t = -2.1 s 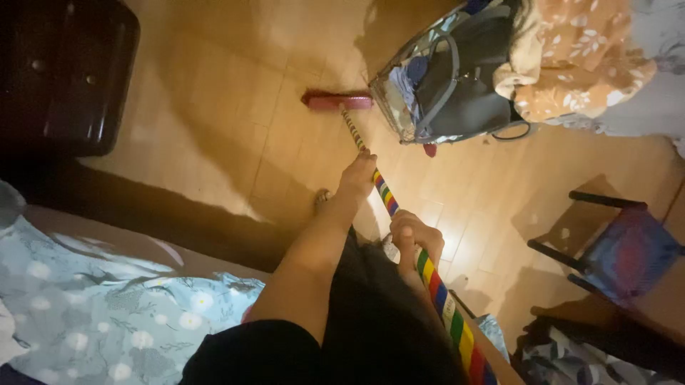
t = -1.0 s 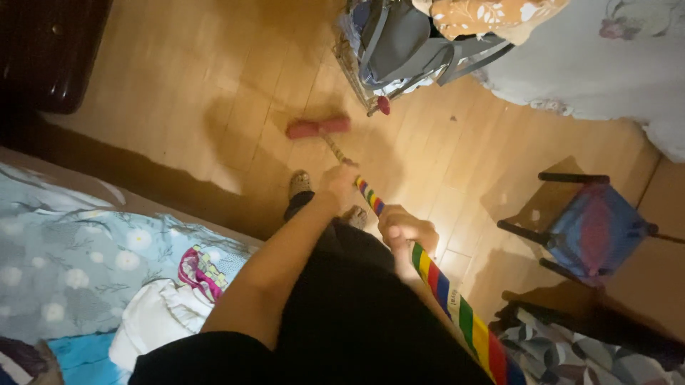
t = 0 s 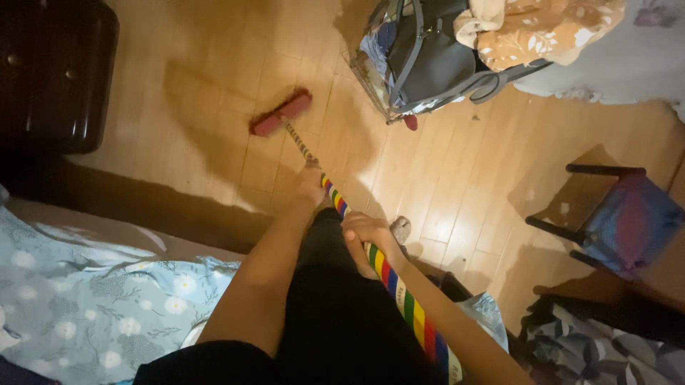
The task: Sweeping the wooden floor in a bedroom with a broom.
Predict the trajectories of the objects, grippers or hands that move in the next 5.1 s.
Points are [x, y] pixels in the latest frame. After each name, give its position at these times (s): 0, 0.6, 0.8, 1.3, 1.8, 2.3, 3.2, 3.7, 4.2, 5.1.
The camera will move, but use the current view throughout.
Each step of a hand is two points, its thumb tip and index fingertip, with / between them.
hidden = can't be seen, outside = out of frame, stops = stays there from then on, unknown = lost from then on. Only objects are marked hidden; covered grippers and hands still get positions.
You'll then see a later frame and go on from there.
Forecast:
red broom with rainbow-striped handle: [337, 200] [424, 227] [455, 239] [476, 252] [340, 255] [367, 253] [520, 199] [557, 210] [500, 255] [468, 270]
left hand: [324, 174]/[318, 161] [394, 203]/[390, 194] [416, 204]/[412, 203] [420, 215]/[418, 205] [308, 226]/[306, 221] [343, 227]/[330, 223] [470, 187]/[463, 184] [494, 201]/[490, 197] [442, 235]/[431, 221] [428, 245]/[414, 244]
right hand: [347, 227]/[355, 245] [461, 267]/[469, 283] [500, 285]/[508, 302] [557, 327]/[553, 324] [371, 305]/[373, 302] [394, 293]/[416, 296] [590, 214]/[592, 231] [636, 254]/[641, 265] [592, 313]/[597, 311] [537, 311]/[544, 314]

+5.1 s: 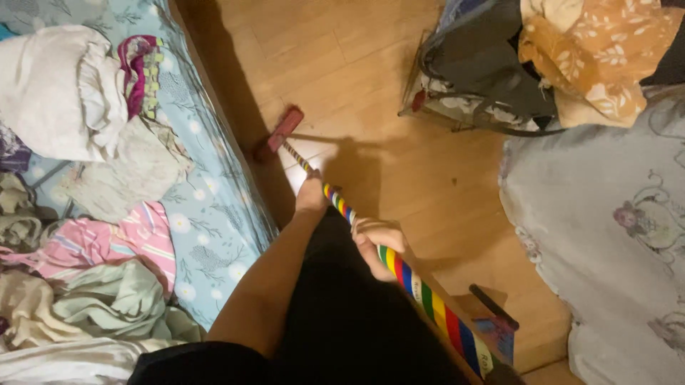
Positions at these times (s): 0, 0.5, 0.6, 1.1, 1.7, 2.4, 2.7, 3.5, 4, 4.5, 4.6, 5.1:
red broom with rainbow-striped handle: [340, 204] [423, 237] [438, 245] [468, 296] [495, 297] [548, 307] [570, 278] [606, 248] [601, 272] [556, 305] [539, 308] [522, 356]
left hand: [332, 187]/[323, 176] [391, 195]/[391, 190] [404, 203]/[405, 196] [436, 245]/[434, 246] [451, 253]/[447, 249] [492, 254]/[491, 251] [519, 234]/[517, 232] [557, 206]/[563, 199] [542, 232]/[540, 228] [510, 260]/[508, 258] [500, 265]/[500, 263] [481, 304]/[481, 304]
right hand: [359, 235]/[361, 234] [459, 282]/[460, 303] [482, 296]/[479, 315] [516, 360]/[506, 375] [547, 368]/[536, 375] outside [656, 349]/[648, 364] outside/[656, 303] outside [650, 359]/[622, 366] [620, 364]/[598, 360] outside

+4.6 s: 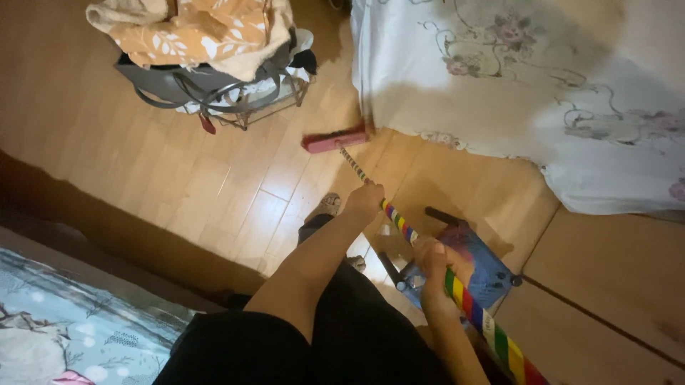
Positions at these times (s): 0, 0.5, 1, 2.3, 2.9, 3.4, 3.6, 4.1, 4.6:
red broom with rainbow-striped handle: [400, 224] [412, 277] [426, 268] [437, 205] [422, 248] [418, 284] [418, 300] [420, 301] [354, 256]
left hand: [376, 199]/[376, 197] [385, 245]/[387, 244] [404, 234]/[405, 226] [414, 178]/[428, 168] [403, 215]/[407, 210] [392, 257]/[395, 252] [393, 269]/[394, 261] [390, 254]/[394, 251] [338, 214]/[340, 208]
right hand: [444, 242]/[429, 251] [456, 313]/[443, 335] [460, 331]/[443, 336] [464, 231]/[445, 231] [446, 289]/[432, 290] [454, 319]/[446, 337] [448, 337]/[442, 358] outside [359, 332]/[349, 326]

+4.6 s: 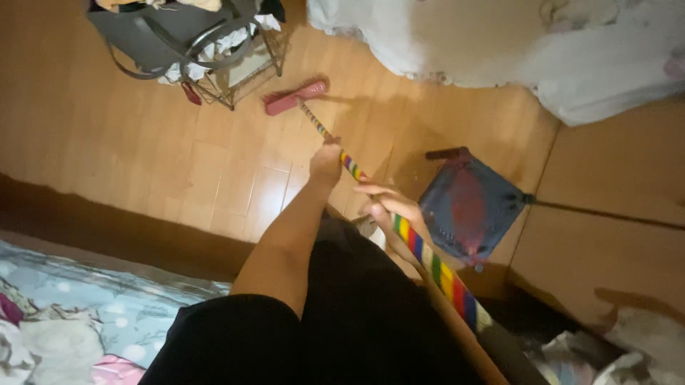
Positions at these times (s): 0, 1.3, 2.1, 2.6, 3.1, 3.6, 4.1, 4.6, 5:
red broom with rainbow-striped handle: [358, 174] [392, 204] [373, 196] [388, 188] [442, 168] [512, 143] [560, 38] [582, 22] [582, 34]
left hand: [337, 155]/[338, 150] [377, 192]/[371, 186] [371, 162]/[366, 139] [375, 153]/[373, 144] [445, 138]/[447, 126] [507, 121]/[509, 112] [555, 65]/[559, 66] [565, 56]/[569, 60] [554, 66]/[558, 71]
right hand: [370, 205]/[361, 212] [423, 213]/[406, 234] [359, 164]/[359, 166] [385, 155]/[381, 165] [474, 120]/[478, 141] [588, 83]/[578, 102] outside outside outside

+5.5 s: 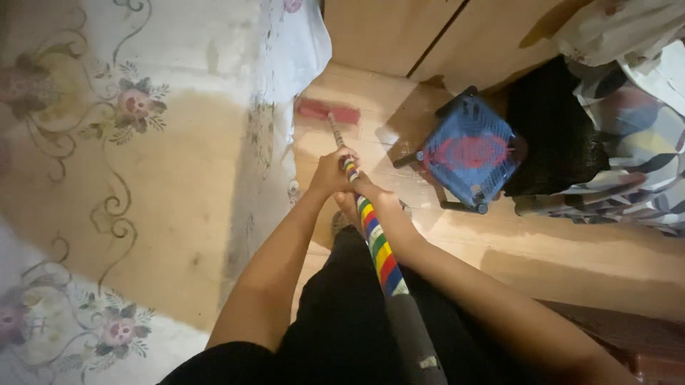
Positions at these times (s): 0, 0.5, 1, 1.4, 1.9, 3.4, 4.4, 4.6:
red broom with rainbow-striped handle: [365, 210] [371, 194] [375, 164] [357, 142] [363, 137] [384, 174] [392, 146] [392, 146]
left hand: [362, 174]/[356, 158] [366, 149]/[365, 140] [362, 119]/[361, 112] [350, 106]/[353, 101] [348, 120]/[357, 109] [380, 178]/[378, 174] [399, 130]/[407, 127] [391, 142]/[402, 136]
right hand: [337, 199]/[344, 195] [349, 179]/[357, 183] [356, 141]/[363, 143] [351, 132]/[350, 126] [351, 94]/[349, 107] [392, 162]/[386, 187] [377, 126]/[381, 118] [383, 115]/[388, 115]

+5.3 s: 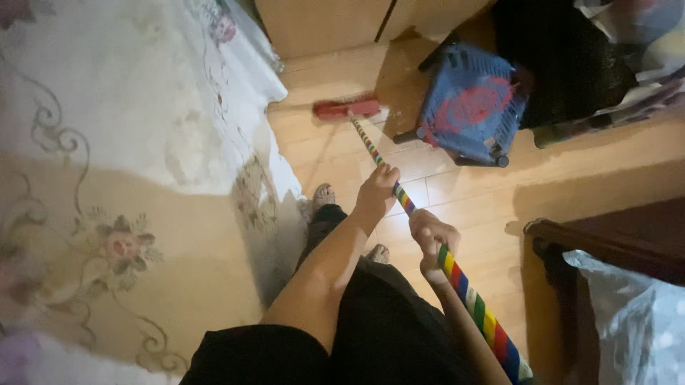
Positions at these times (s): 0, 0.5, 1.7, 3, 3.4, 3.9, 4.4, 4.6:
red broom with rainbow-striped handle: [406, 201] [435, 253] [369, 263] [476, 336] outside outside [440, 355] [415, 339]
left hand: [394, 185]/[392, 180] [420, 233]/[416, 225] [347, 227]/[356, 214] [450, 296]/[447, 296] [484, 349]/[480, 346] [405, 294]/[405, 282] [418, 293]/[411, 271] [397, 265]/[391, 252]
right hand: [426, 226]/[424, 244] [459, 283]/[456, 293] [375, 320]/[382, 318] outside outside outside outside outside

